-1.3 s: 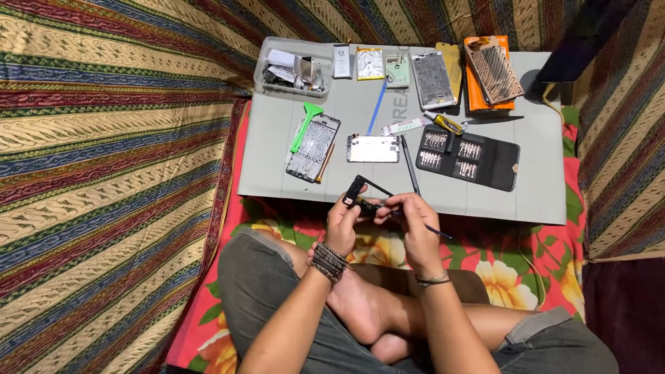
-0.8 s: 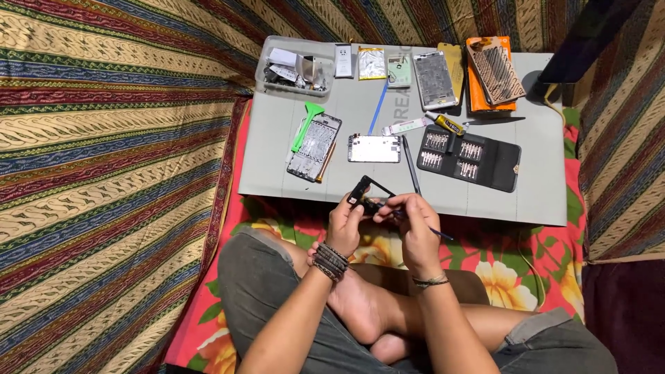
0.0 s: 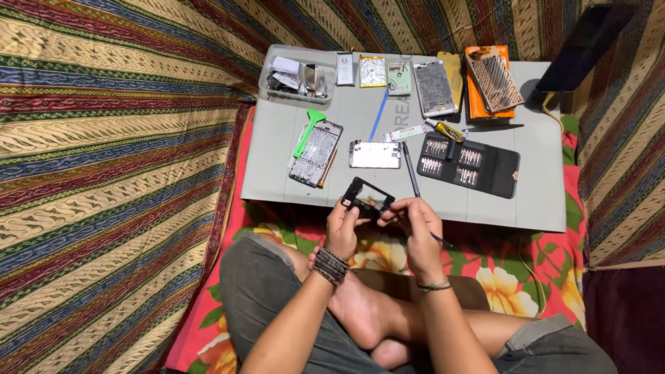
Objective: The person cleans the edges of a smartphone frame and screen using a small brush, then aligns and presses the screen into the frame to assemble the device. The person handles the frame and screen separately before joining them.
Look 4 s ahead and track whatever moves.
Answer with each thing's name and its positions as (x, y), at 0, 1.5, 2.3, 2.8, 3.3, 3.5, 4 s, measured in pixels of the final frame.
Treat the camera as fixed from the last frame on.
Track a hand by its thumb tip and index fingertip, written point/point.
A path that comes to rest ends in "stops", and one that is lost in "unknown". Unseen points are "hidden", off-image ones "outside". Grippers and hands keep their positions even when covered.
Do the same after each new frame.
black smartphone frame with circuit board: (368, 198) (367, 200) (363, 199) (365, 199) (368, 217) (372, 223) (367, 225)
small blue-handled brush: (416, 226) (402, 224) (403, 226) (409, 229) (425, 242) stops
right hand: (417, 202)/(396, 206) (395, 206)/(378, 209) (395, 205)/(377, 207) (393, 219)/(388, 212) (406, 231)/(393, 228) (401, 231)/(389, 228) (409, 227)/(396, 221)

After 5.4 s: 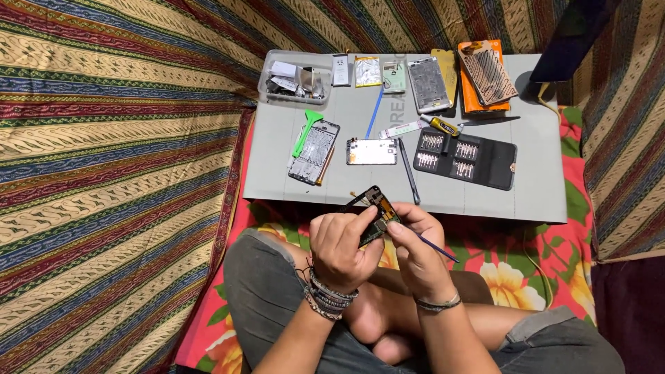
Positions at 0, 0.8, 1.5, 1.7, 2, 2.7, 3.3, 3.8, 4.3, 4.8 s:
black smartphone frame with circuit board: (372, 214) (364, 223) (369, 233) (369, 232) (371, 231) (365, 236) (370, 221) (383, 237) (379, 226) (360, 232)
small blue-handled brush: (412, 232) (405, 238) (419, 233) (417, 233) (416, 233) (411, 235) (421, 235) (433, 231) (429, 234) (430, 242)
left hand: (384, 225)/(377, 207) (364, 230)/(363, 204) (354, 221)/(371, 200) (350, 216)/(368, 202) (339, 207)/(370, 197) (334, 205)/(373, 210) (392, 235)/(366, 193) (380, 234)/(378, 202) (398, 244)/(377, 199) (348, 234)/(371, 206)
right hand: (387, 223)/(379, 209) (381, 241)/(373, 214) (393, 223)/(391, 196) (393, 223)/(394, 194) (390, 223)/(395, 194) (381, 226)/(392, 197) (397, 234)/(400, 201) (409, 215)/(405, 197) (406, 219)/(403, 199) (414, 247)/(408, 215)

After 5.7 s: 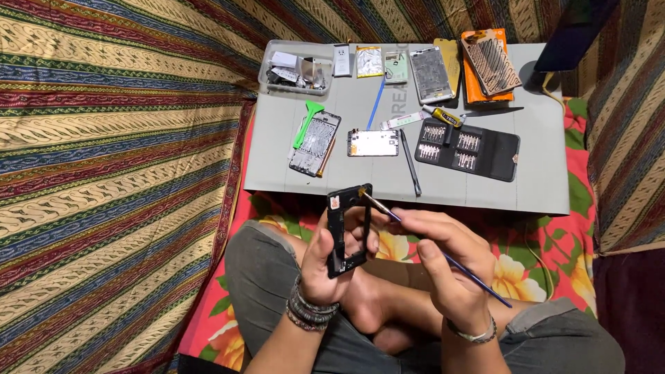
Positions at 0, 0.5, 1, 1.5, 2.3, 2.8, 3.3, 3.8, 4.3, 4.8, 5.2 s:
black smartphone frame with circuit board: (349, 230) (375, 229) (376, 227) (365, 217) (380, 220) (383, 230) (387, 229) (394, 239) (405, 235) (352, 197) (373, 183)
small blue-handled brush: (433, 247) (462, 234) (470, 230) (458, 244) (441, 225) (438, 218) (438, 220) (433, 208) (428, 204) (469, 190) (479, 190)
left hand: (323, 230)/(363, 202) (394, 250)/(377, 210) (392, 245)/(377, 214) (384, 236)/(367, 213) (403, 241)/(387, 217) (386, 237)/(373, 197) (386, 237)/(380, 203) (402, 266)/(382, 211) (413, 275)/(387, 204) (354, 209)/(352, 188) (362, 194)/(368, 182)
right hand: (419, 247)/(402, 225) (456, 228)/(435, 215) (467, 221)/(448, 217) (440, 241)/(429, 226) (410, 210)/(403, 203) (405, 212)/(399, 204) (406, 216)/(401, 209) (420, 209)/(413, 198) (421, 200)/(412, 190) (456, 184)/(460, 159) (471, 182)/(469, 162)

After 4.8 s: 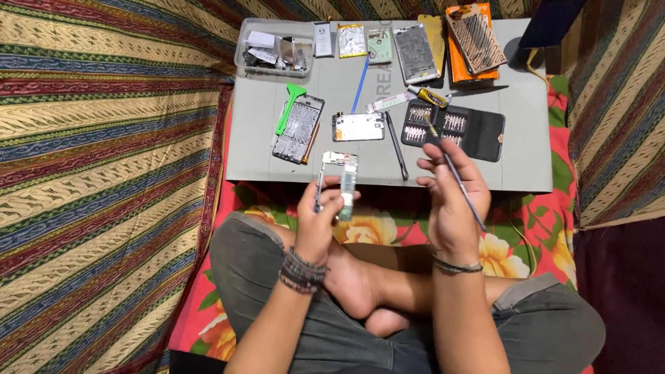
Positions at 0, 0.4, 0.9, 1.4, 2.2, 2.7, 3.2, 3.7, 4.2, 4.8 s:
black smartphone frame with circuit board: (338, 186) (358, 166) (375, 148) (375, 155) stops
small blue-handled brush: (455, 175) (465, 174) (461, 177) (463, 179) (470, 177) (468, 178) (429, 178) (424, 197) (421, 180) (395, 198)
smartphone screen with metal backing: (359, 127) (359, 127) (359, 127) (359, 127) (361, 129) (349, 118) (379, 160) (382, 185) (346, 151) (331, 135)
left hand: (340, 198)/(337, 177) (347, 183)/(354, 171) (354, 171)/(359, 146) (349, 145)/(347, 111) (338, 144)/(344, 100) (338, 140)/(333, 94) (373, 194)/(332, 171) (344, 200)/(356, 187) (345, 179)/(344, 163) (336, 171)/(332, 150)
right hand: (441, 168)/(445, 143) (456, 166)/(454, 146) (455, 169)/(450, 151) (459, 168)/(450, 150) (469, 169)/(460, 151) (466, 169)/(456, 152) (411, 176)/(420, 149) (399, 181)/(394, 180) (410, 168)/(405, 151) (377, 183)/(369, 182)

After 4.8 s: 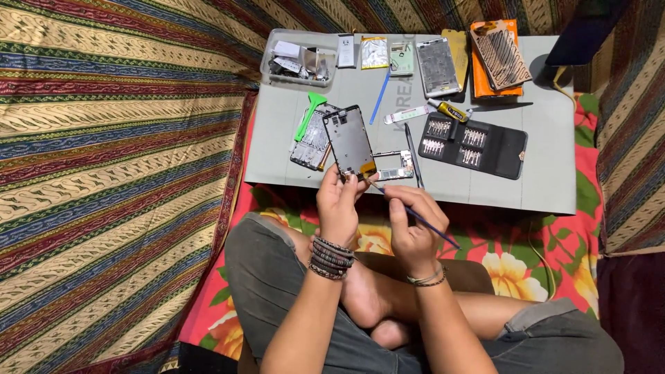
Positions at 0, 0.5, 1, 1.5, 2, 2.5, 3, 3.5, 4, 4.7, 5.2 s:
small blue-handled brush: (409, 210) (419, 204) (420, 208) (415, 211) (412, 214) (416, 215) (425, 216) (430, 207) (438, 206) (419, 208) (391, 209)
smartphone screen with metal backing: (349, 143) (353, 153) (352, 155) (355, 156) (360, 158) (363, 162) (372, 166) (364, 163) (358, 161) (357, 161) (350, 162)
left hand: (352, 178)/(349, 158) (353, 186)/(352, 169) (353, 189)/(351, 169) (351, 193)/(354, 170) (352, 197)/(355, 176) (351, 203)/(357, 180) (359, 205)/(363, 182) (357, 200)/(357, 177) (349, 199)/(346, 176) stops
right hand: (392, 194)/(384, 192) (402, 188)/(394, 192) (397, 192)/(391, 189) (391, 196)/(383, 194) (389, 201)/(379, 198) (388, 202)/(379, 197) (397, 203)/(392, 186) (403, 194)/(394, 182) (411, 192)/(400, 179) (395, 192)/(383, 185) (375, 196)/(363, 185)

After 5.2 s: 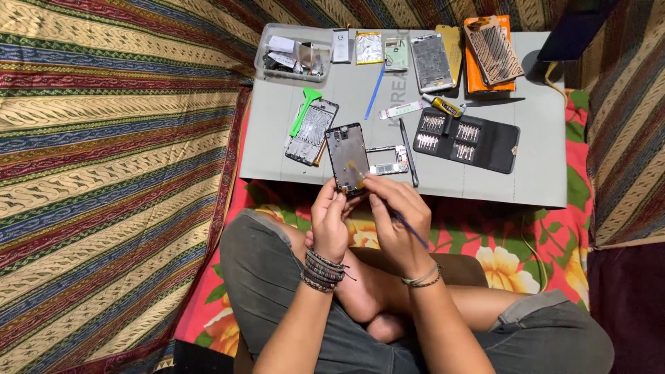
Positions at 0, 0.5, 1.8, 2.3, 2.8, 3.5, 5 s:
small blue-handled brush: (390, 206) (400, 208) (409, 204) (418, 205) (425, 201) (441, 199) (418, 206)
smartphone screen with metal backing: (348, 159) (343, 161) (374, 174) (387, 178) (392, 182) (382, 180) (362, 168)
left hand: (342, 195)/(346, 170) (337, 196)/(342, 172) (358, 211)/(370, 189) (365, 213)/(376, 193) (370, 214)/(384, 193) (366, 215)/(377, 191) (353, 204)/(357, 181)
right hand: (373, 192)/(361, 181) (382, 193)/(370, 186) (393, 189)/(381, 178) (400, 185)/(391, 176) (410, 182)/(402, 170) (421, 181)/(411, 176) (400, 190)/(389, 189)

